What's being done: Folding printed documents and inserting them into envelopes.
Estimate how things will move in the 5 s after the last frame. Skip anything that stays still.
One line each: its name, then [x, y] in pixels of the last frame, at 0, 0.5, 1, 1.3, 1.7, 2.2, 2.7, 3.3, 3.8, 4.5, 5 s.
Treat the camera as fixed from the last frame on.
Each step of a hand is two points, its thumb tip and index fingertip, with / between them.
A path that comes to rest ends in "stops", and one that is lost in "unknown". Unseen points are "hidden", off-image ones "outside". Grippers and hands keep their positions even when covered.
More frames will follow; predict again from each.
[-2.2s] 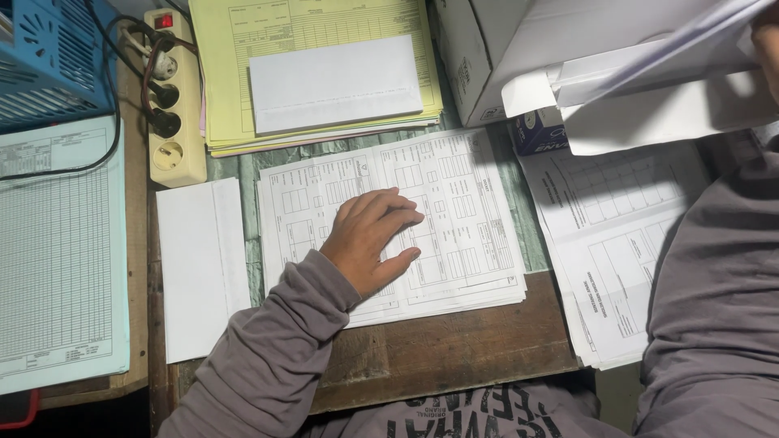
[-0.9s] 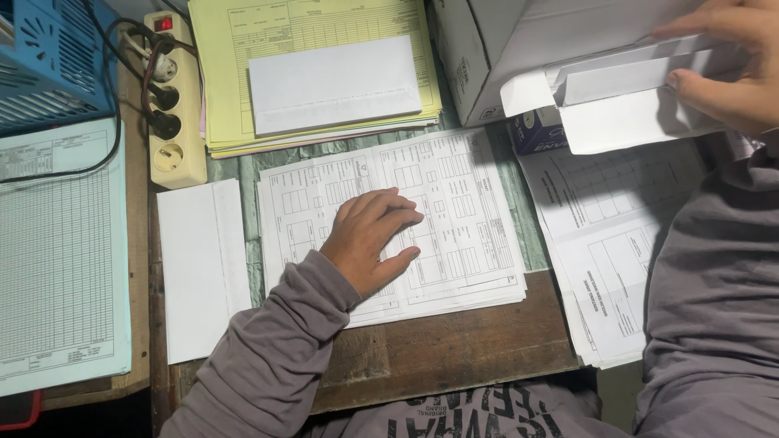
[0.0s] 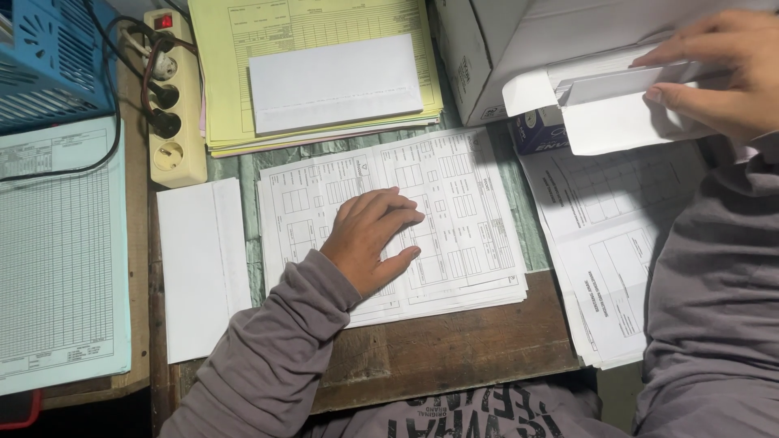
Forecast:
bunch of white envelopes: [639, 83] [601, 88] hidden hidden hidden hidden hidden hidden hidden hidden hidden
left hand: [415, 251]/[421, 222] [416, 251]/[420, 223] [416, 252]/[421, 224] [419, 254]/[422, 225] [417, 253]/[422, 225] [416, 255]/[420, 225] [417, 254]/[420, 226] [422, 277]/[420, 230] [326, 226]/[301, 214] [238, 211]/[120, 172] [248, 212]/[128, 169]
right hand: [655, 88]/[647, 57] [595, 126]/[605, 44] [603, 141]/[635, 59] [673, 116]/[727, 36] [736, 87]/outside [652, 141]/[687, 64] [724, 110]/[760, 60] [511, 226]/[509, 184] [403, 214]/[391, 197] [397, 213]/[390, 203] [394, 213]/[391, 201]

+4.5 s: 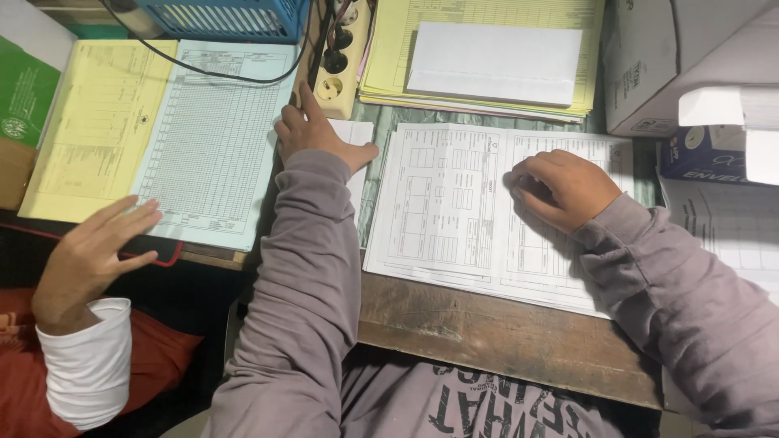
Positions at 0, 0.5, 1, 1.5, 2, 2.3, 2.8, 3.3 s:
left hand: [373, 147]/[297, 86] [383, 149]/[305, 84] [383, 150]/[319, 81] [387, 146]/[330, 93] [393, 153]/[369, 123] [383, 155]/[371, 134] stops

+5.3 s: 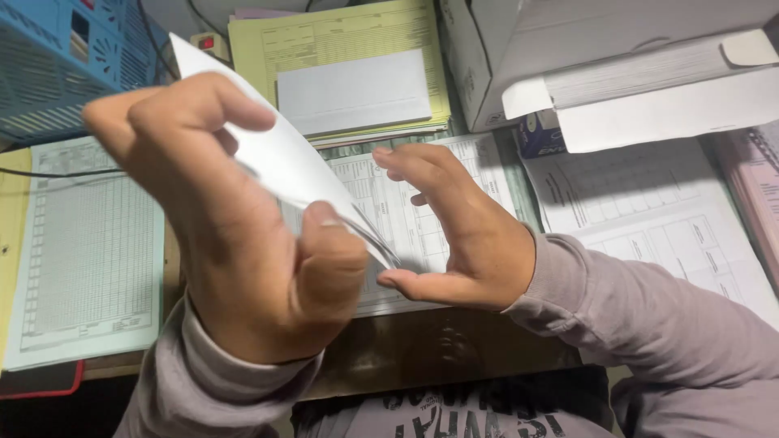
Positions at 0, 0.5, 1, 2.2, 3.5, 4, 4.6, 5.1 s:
stack of white envelopes: [286, 158] [601, 26] [687, 10] [456, 57] hidden [702, 14] [674, 34] [666, 48]
right hand: [385, 279]/[380, 160] [645, 18]/outside outside [477, 97]/[481, 36] unknown

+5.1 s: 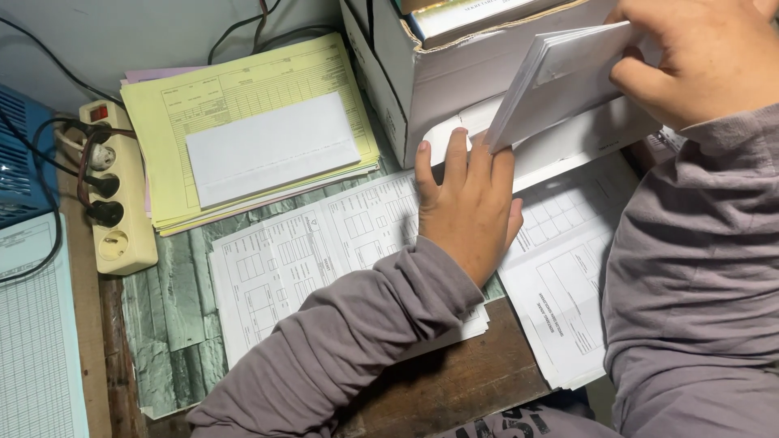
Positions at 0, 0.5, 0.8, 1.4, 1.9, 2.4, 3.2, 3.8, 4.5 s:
stack of white envelopes: [566, 83] [549, 87] [546, 82] [549, 87] [545, 91] [548, 94] [545, 95] [534, 111] [546, 123]
left hand: [513, 202]/[497, 167] [485, 246]/[478, 163] [494, 239]/[473, 150] [486, 219]/[474, 145] [455, 193]/[467, 192] [448, 159]/[466, 146] [472, 143]/[468, 162] [458, 149]/[469, 140] [480, 137]/[493, 139]
right hand: [628, 61]/[621, 42] [614, 65]/[618, 46] [616, 55]/[610, 31] [606, 80]/[594, 47] [596, 80]/[593, 56] [590, 84]/[600, 66] [594, 78]/[563, 52] [565, 111]/[544, 103] [568, 117]/[550, 113]

